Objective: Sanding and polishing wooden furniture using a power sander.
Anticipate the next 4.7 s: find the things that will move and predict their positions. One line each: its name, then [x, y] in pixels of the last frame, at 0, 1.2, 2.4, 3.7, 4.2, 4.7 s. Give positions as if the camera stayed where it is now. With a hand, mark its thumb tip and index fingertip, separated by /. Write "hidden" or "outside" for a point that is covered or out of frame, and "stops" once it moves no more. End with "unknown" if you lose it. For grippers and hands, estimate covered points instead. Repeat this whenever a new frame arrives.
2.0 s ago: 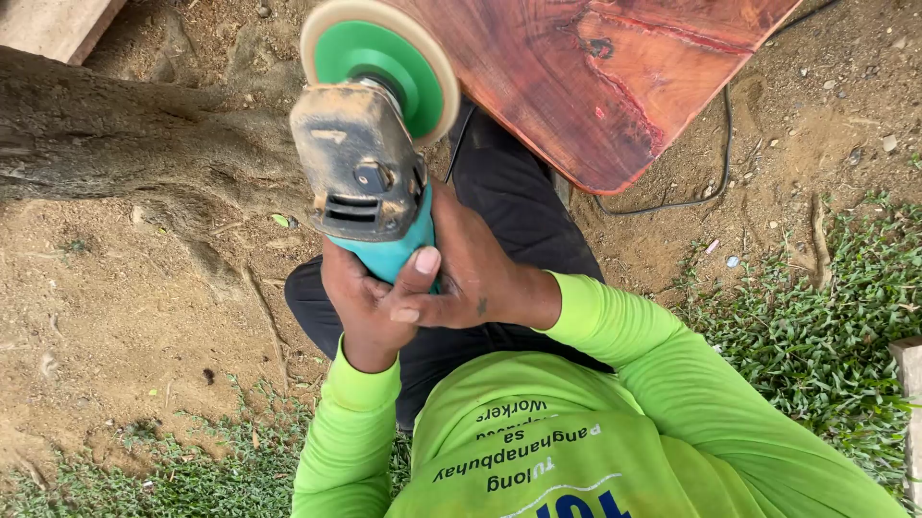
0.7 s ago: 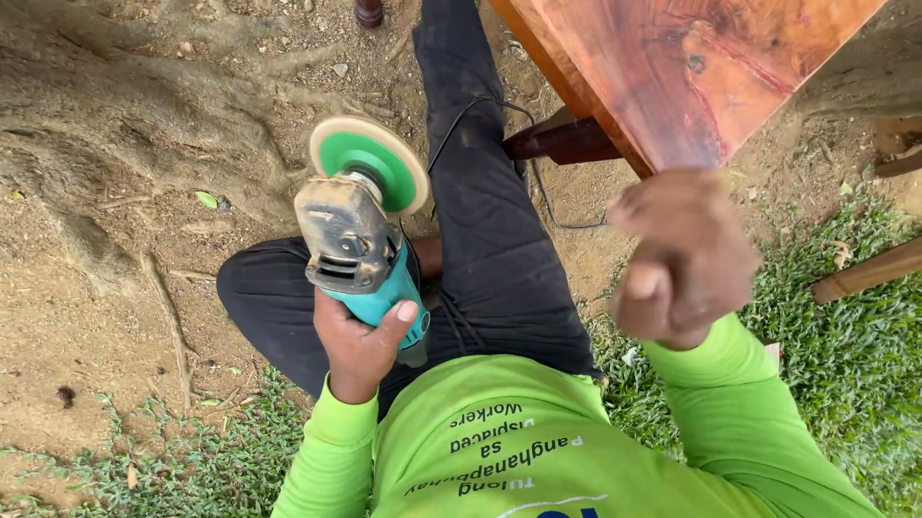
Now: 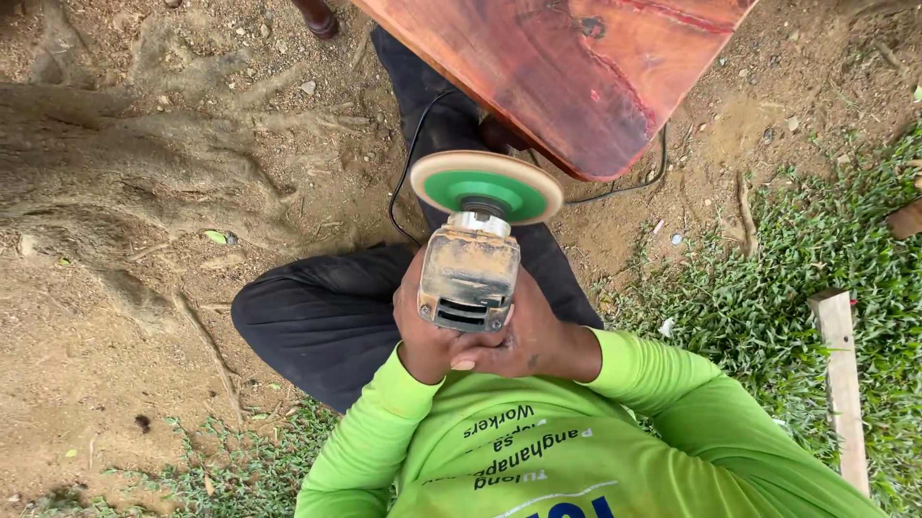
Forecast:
teal power sander with green disc: [473, 262] [487, 279] [450, 228] [421, 203] [210, 183] [209, 312]
left hand: [515, 321]/[472, 252] [517, 334]/[440, 250] [484, 281]/[413, 217] [476, 270]/[417, 209] [306, 223]/[252, 182] [247, 314]/[216, 301]
right hand: [458, 368]/[456, 259] [482, 348]/[456, 265] [448, 309]/[447, 221] [421, 317]/[425, 187] [306, 304]/[297, 167] [550, 161]/[544, 87]

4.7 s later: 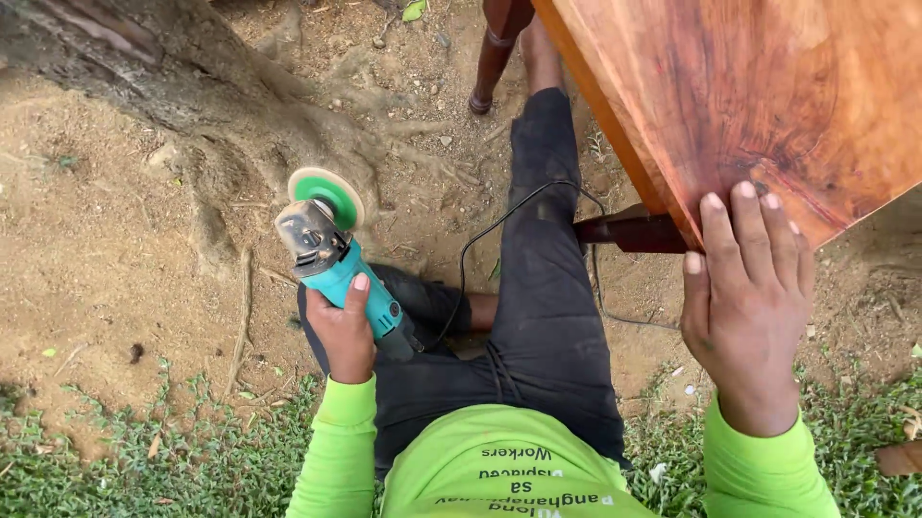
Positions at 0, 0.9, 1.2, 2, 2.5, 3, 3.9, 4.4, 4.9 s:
teal power sander with green disc: [331, 262] [327, 272] [341, 265] [363, 260] [367, 259] [370, 271] [455, 267] [405, 242] [466, 244]
reddish wooden table with turned legs: [749, 86] [749, 86] [773, 83] [816, 85] [836, 86] [758, 132] [716, 169] stops
left hand: [361, 277]/[337, 256] [358, 295]/[334, 274] [367, 292]/[345, 271] [391, 290]/[367, 262] [398, 294]/[375, 271] [404, 311]/[375, 280] [491, 329]/[452, 280] [458, 309]/[407, 263] [507, 318]/[445, 257]
right hand: [698, 249]/[717, 200] [595, 145]/[591, 60] [698, 224]/[711, 146] unknown

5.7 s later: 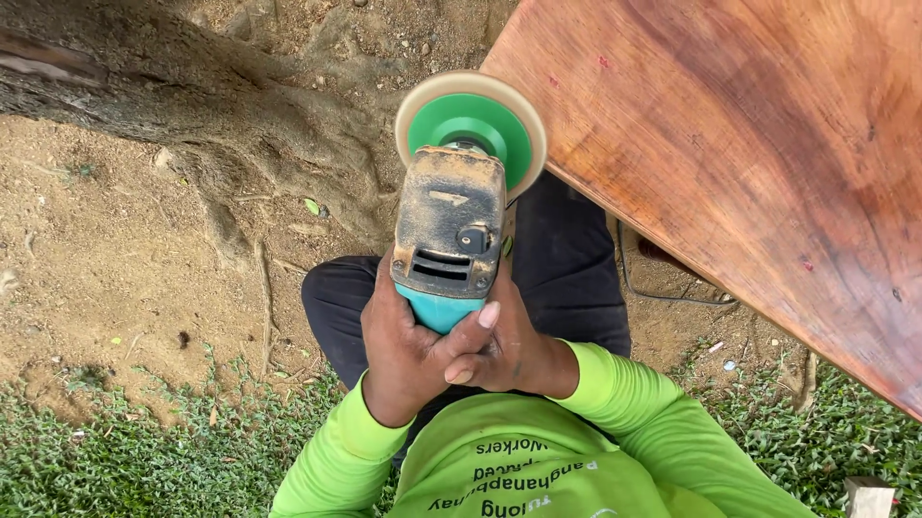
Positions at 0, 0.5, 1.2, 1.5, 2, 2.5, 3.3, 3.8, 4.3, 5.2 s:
teal power sander with green disc: [452, 219] [406, 199] [402, 166] [359, 185] [474, 245] [491, 245] [523, 268] [434, 218] [548, 263] [434, 238]
left hand: [495, 309]/[430, 235] [461, 299]/[394, 234] [454, 271]/[384, 206] [424, 278]/[358, 220] [519, 318]/[476, 252] [536, 313]/[487, 244] [564, 325]/[525, 253] [503, 288]/[464, 237] [565, 364]/[496, 257] [497, 314]/[444, 258]
right hand: [454, 381]/[452, 232] [421, 380]/[420, 224] [406, 350]/[413, 203] [385, 363]/[392, 221] [481, 381]/[489, 245] [492, 368]/[505, 241] [525, 374]/[535, 255] [466, 345]/[474, 214] [513, 415]/[501, 296] [458, 382]/[463, 252]

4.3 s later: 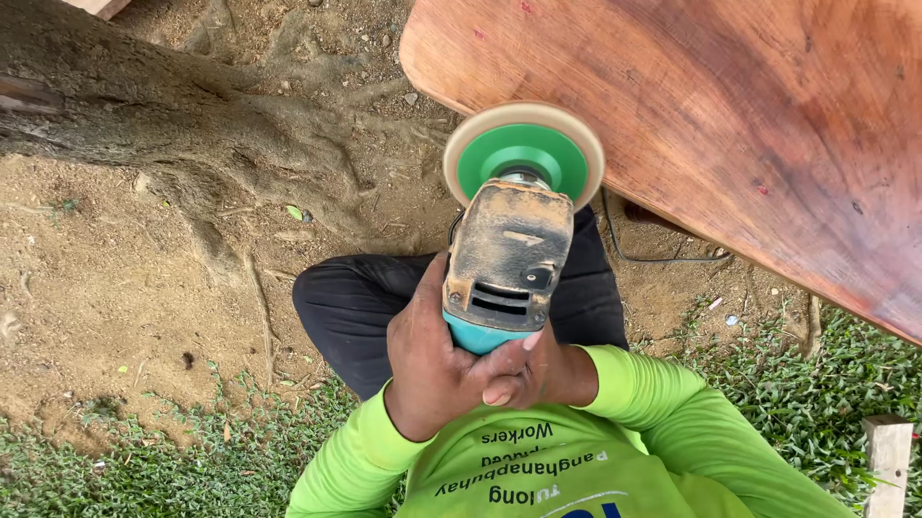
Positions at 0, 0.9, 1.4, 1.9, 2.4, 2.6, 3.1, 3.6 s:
teal power sander with green disc: [510, 245] [393, 235] [557, 300] [562, 297] [556, 285] [522, 259] [352, 223] [308, 295]
left hand: [536, 342]/[457, 245] [466, 302]/[408, 254] [577, 353]/[530, 279] [574, 335]/[542, 276] [569, 318]/[546, 264] [563, 306]/[528, 245] [429, 265]/[383, 230] [338, 306]/[315, 286]
right hand: [495, 399]/[471, 284] [434, 375]/[426, 245] [548, 390]/[523, 283] [549, 380]/[526, 287] [541, 365]/[532, 268] [521, 350]/[525, 246] [412, 320]/[405, 220] [687, 253]/[736, 192]

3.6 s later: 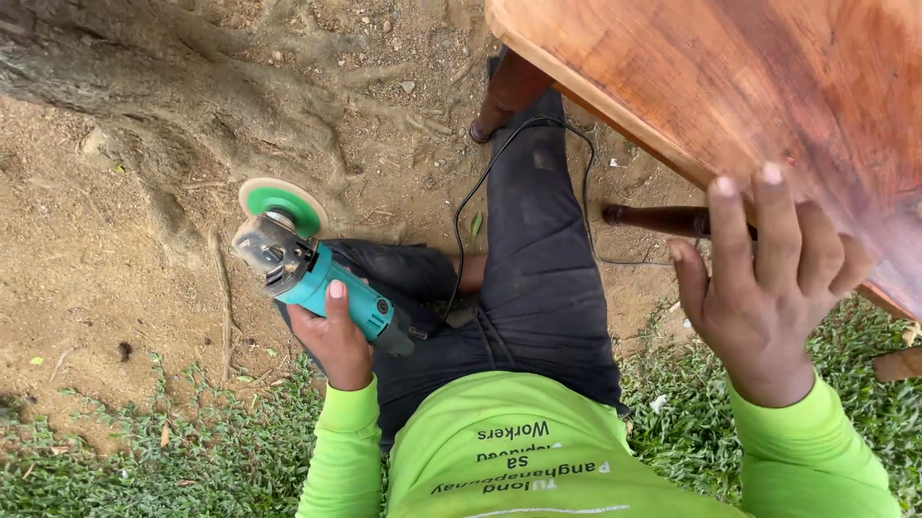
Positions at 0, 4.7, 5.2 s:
teal power sander with green disc: [305, 270] [298, 222] [327, 216]
left hand: [336, 283]/[311, 265] [330, 263]/[319, 202] [343, 256]/[345, 194]

